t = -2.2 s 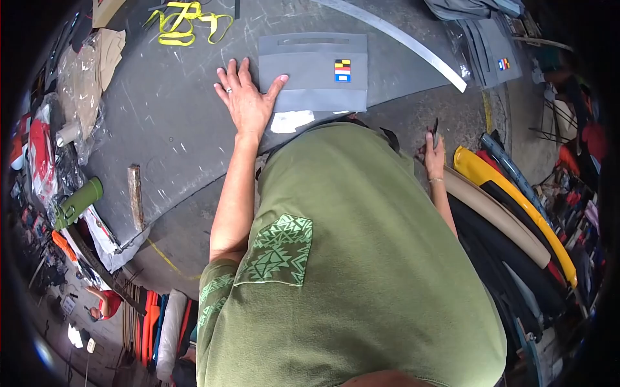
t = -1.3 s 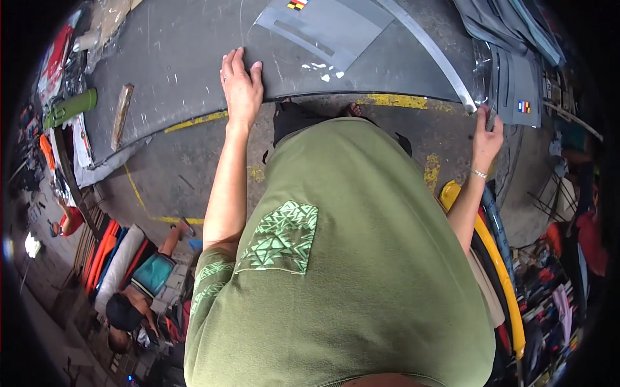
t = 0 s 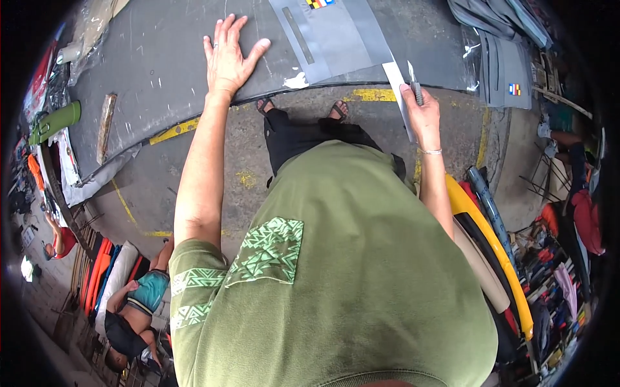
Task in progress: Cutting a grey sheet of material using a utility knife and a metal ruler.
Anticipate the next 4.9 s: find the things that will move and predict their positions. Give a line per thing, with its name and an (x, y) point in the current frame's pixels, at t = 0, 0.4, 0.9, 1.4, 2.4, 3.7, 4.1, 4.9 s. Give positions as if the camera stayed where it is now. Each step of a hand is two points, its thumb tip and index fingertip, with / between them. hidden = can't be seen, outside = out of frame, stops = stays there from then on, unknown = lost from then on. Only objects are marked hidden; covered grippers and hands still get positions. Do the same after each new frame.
long metal ruler: (384, 44) (420, 26) (394, 26) (364, 35) (367, 46) (363, 53) (363, 51) (363, 56)
grey utility knife with orange end: (416, 87) (461, 118) (425, 121) (392, 112) (393, 115) (396, 87) stops
left hand: (274, 45)/(249, 17) (282, 61)/(261, 25) (277, 61)/(257, 25) (273, 59)/(256, 25) (351, 18)/outside (357, 28)/outside (357, 29)/outside (358, 37)/outside
right hand: (407, 88)/(409, 96) (453, 108)/(456, 121) (411, 111)/(411, 120) (387, 108)/(395, 119) (388, 112)/(391, 107) (381, 89)/(382, 96) (382, 91)/(382, 99) (382, 86)/(380, 94)

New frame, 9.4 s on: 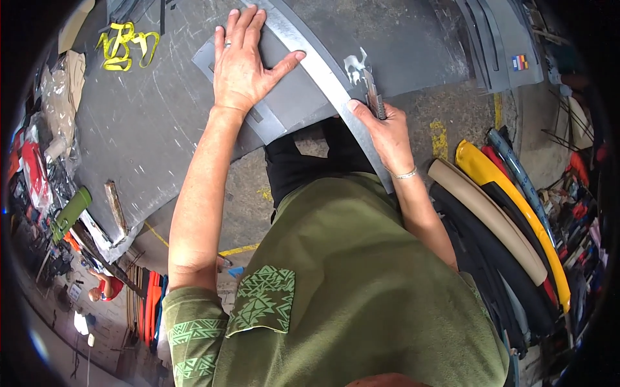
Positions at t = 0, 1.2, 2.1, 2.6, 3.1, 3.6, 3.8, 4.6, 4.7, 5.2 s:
grey utility knife with orange end: (374, 96) (362, 86) (367, 92) (368, 91) (368, 92) (387, 98) (351, 54) (302, 20) stops
left hand: (303, 59)/(263, 11) (308, 66)/(260, 5) (312, 68)/(262, 8) unknown
right hand: (355, 104)/(359, 114) (348, 97)/(348, 103) (351, 99)/(352, 101) (352, 100)/(353, 103) (354, 102)/(354, 106) (370, 98)/(383, 94) (357, 72)/(357, 41) (323, 32)/(311, 5) (324, 32)/(312, 4) (320, 31)/(307, 5)

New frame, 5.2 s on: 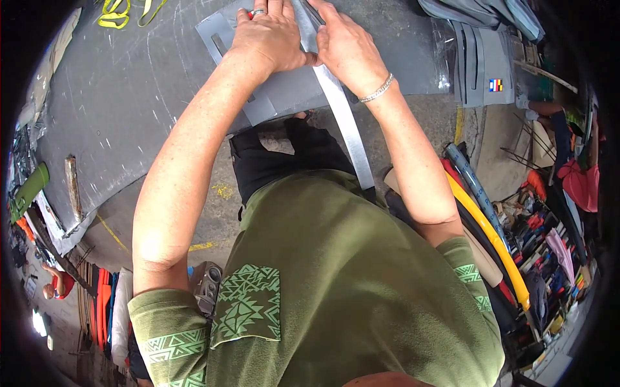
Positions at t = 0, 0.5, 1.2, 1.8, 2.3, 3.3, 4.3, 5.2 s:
grey utility knife with orange end: (314, 15) (318, 16) (336, 59) (353, 81) (426, 54) (330, 44) (332, 48) outside
right hand: (330, 27)/(325, 2) (334, 25)/(328, 0) (348, 76)/(340, 44) (361, 97)/(365, 63) (407, 54)/(420, 37) outside outside outside

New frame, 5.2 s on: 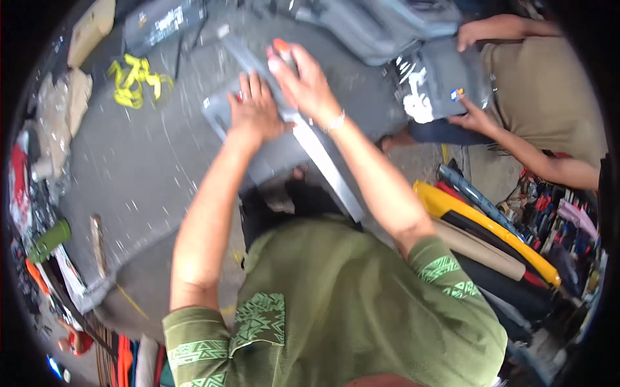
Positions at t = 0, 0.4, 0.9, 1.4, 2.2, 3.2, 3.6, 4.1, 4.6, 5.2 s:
grey utility knife with orange end: (287, 58) (356, 107) (288, 120) (199, 126) (173, 176) (181, 174) (180, 175) (180, 176) (170, 172) (289, 122)
left hand: (295, 125)/(266, 76) (304, 128)/(273, 83) (210, 100)/(201, 78) (189, 157)/(173, 140) (133, 187)/(141, 189) unknown
right hand: (276, 63)/(278, 53) (343, 108)/(347, 103) (304, 125)/(304, 114) (213, 137)/(211, 124) (189, 189)/(183, 171) (191, 190)/(187, 172) (192, 191)/(188, 174) (193, 192)/(189, 175) (182, 185)/(179, 166) (269, 130)/(284, 117)

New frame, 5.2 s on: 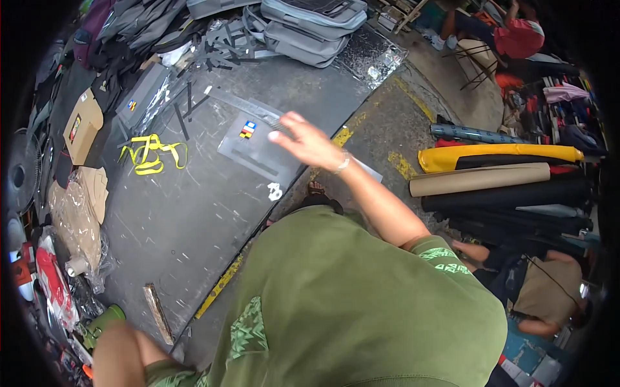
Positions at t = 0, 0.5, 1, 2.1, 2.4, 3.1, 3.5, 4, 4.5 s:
long metal ruler: (289, 126) (289, 126) (289, 126) (285, 139) (283, 124) (278, 118) (289, 123) stops
grey utility knife with orange end: (287, 129) (384, 59) (374, 66) (351, 159) (359, 151) (352, 143) (360, 140) (408, 167) (381, 130)
left hand: (75, 266)/(63, 209) (273, 177)/(262, 159) (276, 189)/(260, 173) (275, 156)/(263, 143) (273, 160)/(257, 151) (299, 151)/(275, 139) (271, 94)/(264, 95) (275, 64)/(265, 64) (210, 109)/(211, 102)
right hand: (275, 139)/(281, 128) (370, 69)/(381, 68) (357, 72)/(364, 73) (349, 161)/(354, 158) (353, 152)/(359, 156) (348, 147)/(351, 149) (356, 141)/(358, 139) (403, 167)/(407, 171) (376, 132)/(381, 136)

